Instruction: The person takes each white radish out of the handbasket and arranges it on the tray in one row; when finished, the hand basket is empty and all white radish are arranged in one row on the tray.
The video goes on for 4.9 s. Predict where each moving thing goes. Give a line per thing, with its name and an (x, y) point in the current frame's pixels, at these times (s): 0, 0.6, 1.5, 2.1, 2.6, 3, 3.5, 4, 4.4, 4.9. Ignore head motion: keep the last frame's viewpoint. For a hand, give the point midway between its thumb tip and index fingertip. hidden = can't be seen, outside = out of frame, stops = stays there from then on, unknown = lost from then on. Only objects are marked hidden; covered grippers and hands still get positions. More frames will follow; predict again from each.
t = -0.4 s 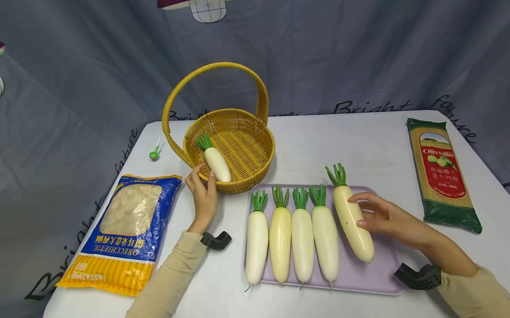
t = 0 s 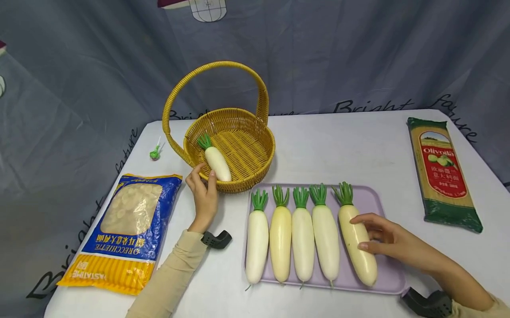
yellowish white radish: (357, 245) (351, 247) (349, 227) stops
right hand: (362, 233) (356, 234) (363, 218) (322, 182) (266, 153) (243, 140) (230, 131) (221, 144) (224, 156) (223, 159)

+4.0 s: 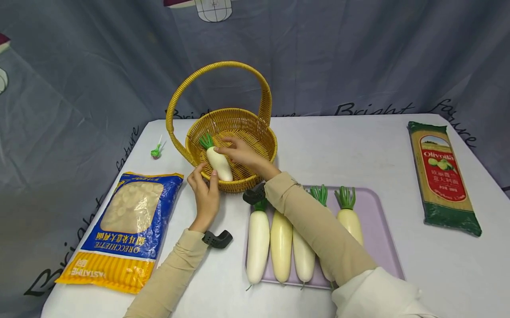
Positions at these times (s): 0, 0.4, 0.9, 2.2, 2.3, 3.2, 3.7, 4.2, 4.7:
white radish with green top: (219, 164) (218, 163) (219, 163) (219, 153) (220, 152) (277, 147) (361, 194) (381, 245) (378, 249)
right hand: (223, 144) (226, 155) (225, 159) (223, 148) (224, 145) (289, 142) (371, 191) (390, 240) (388, 247)

